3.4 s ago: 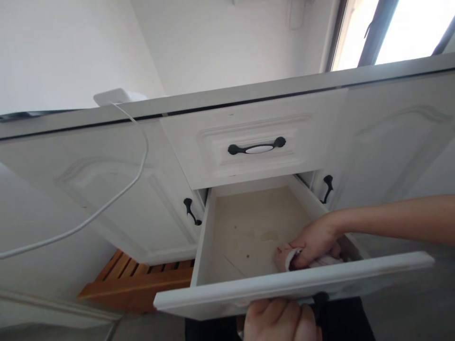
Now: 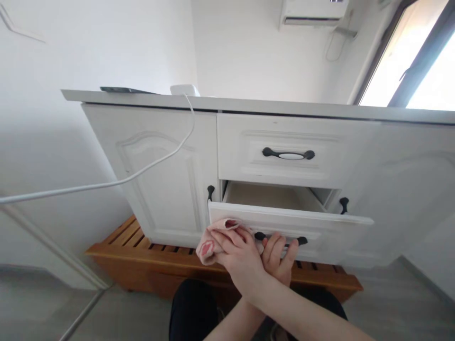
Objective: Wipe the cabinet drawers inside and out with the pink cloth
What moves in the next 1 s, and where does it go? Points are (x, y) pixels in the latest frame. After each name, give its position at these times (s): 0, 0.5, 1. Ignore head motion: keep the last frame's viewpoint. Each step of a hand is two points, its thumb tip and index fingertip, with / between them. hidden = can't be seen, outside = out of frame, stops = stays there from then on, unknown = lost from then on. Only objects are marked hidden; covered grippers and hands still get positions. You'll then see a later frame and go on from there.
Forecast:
pink cloth: (215, 238) (220, 207) hidden
white drawer with black handle: (282, 225) (278, 211) (276, 206)
left hand: (282, 254)/(296, 245) (276, 230)/(283, 216) (274, 225)/(281, 211)
right hand: (242, 251)/(224, 240) (221, 220)/(213, 216) unknown

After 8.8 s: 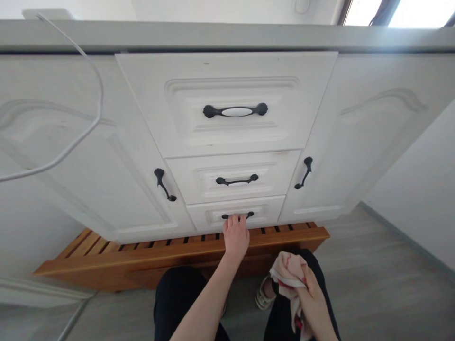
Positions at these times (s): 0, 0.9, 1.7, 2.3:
pink cloth: (281, 277) (270, 252) (258, 279) (205, 214)
white drawer with black handle: (237, 213) (240, 232) (229, 255) (226, 246)
left hand: (242, 229)/(245, 218) (249, 272)/(253, 262) (258, 320)/(262, 307) (253, 311)/(258, 292)

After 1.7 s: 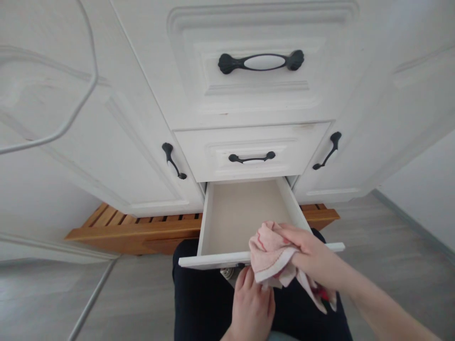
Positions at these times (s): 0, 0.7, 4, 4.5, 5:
pink cloth: (276, 256) (216, 194) hidden (247, 203) (247, 211)
white drawer with black handle: (250, 234) (244, 224) (249, 225) (244, 224) (244, 224)
left hand: (271, 288)/(275, 278) (265, 280)/(271, 265) (266, 279)/(272, 265) stops
right hand: (278, 251)/(261, 235) (201, 184)/(202, 186) unknown

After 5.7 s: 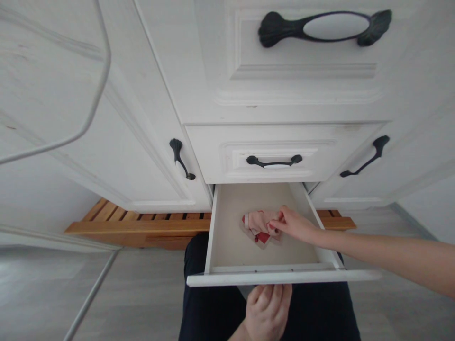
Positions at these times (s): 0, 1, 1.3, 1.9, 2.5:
pink cloth: (261, 226) (237, 197) (233, 197) (233, 240) (246, 191)
right hand: (270, 223)/(276, 221) (226, 198)/(227, 185) (226, 209)/(220, 191) (243, 261)/(227, 241) (245, 193)/(237, 185)

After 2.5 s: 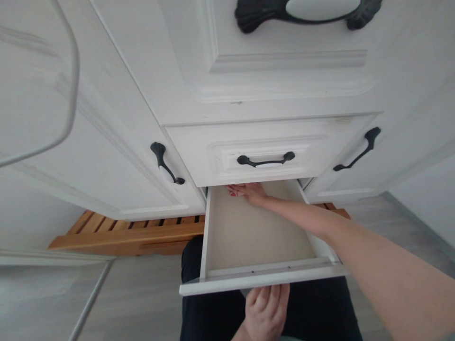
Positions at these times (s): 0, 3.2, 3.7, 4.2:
pink cloth: (240, 190) (203, 262) (181, 285) (285, 262)
right hand: (240, 193)/(232, 185) (211, 258)/(197, 252) (197, 275)/(179, 282) (282, 261)/(284, 264)

